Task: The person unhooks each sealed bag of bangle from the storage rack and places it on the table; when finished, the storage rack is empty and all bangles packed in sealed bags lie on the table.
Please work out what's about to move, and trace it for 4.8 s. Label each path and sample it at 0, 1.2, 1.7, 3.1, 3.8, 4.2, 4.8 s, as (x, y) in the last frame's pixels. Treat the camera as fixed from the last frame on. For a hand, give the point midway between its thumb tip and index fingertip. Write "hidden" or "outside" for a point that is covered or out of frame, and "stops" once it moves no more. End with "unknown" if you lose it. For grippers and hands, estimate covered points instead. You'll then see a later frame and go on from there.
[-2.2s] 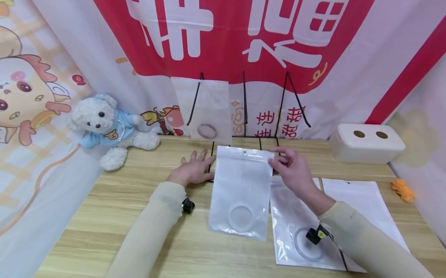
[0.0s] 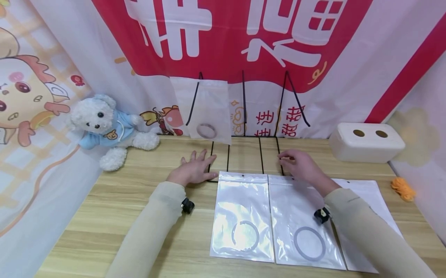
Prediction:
left hand: (214, 164) (213, 162) (197, 142) (175, 101) (175, 100) (171, 98) (170, 92)

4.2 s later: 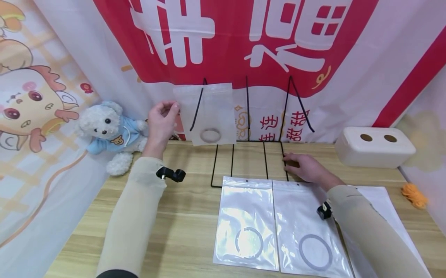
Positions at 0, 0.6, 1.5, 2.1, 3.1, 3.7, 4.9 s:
sealed bag with brown bangle: (207, 114) (206, 116) (204, 125) (201, 139) (197, 154) (194, 163) (181, 194)
left hand: (175, 103) (174, 98) (171, 104) (166, 111) (160, 126) (156, 134) (153, 163)

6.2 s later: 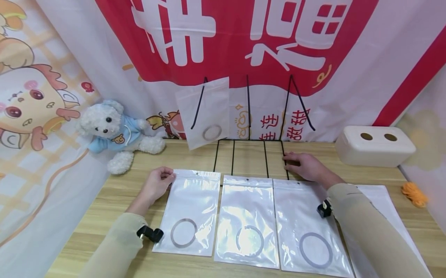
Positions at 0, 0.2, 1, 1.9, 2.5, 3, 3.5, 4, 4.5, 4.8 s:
sealed bag with gray-brown bangle: (205, 113) (205, 113) (205, 113) (205, 113) (205, 113) (205, 113) (206, 116) (208, 118) (205, 123) (204, 126)
left hand: (172, 174) (173, 175) (173, 176) (168, 128) (172, 103) (179, 98) (178, 97) (176, 97) (173, 100) (172, 102)

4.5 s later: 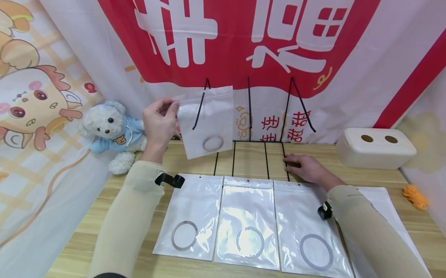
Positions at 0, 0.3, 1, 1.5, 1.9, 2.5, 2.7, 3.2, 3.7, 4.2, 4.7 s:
sealed bag with gray-brown bangle: (207, 124) (206, 127) (202, 136) (200, 146) (198, 154) (196, 159) (193, 161) (163, 176) (125, 194) (124, 200) (140, 207)
left hand: (175, 101) (174, 103) (169, 111) (165, 120) (163, 128) (158, 132) (154, 133) (122, 147) (85, 166) (97, 164) (121, 170)

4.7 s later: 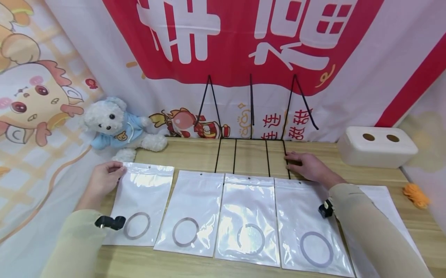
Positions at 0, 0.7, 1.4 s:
left hand: (122, 167) (131, 171) (132, 171)

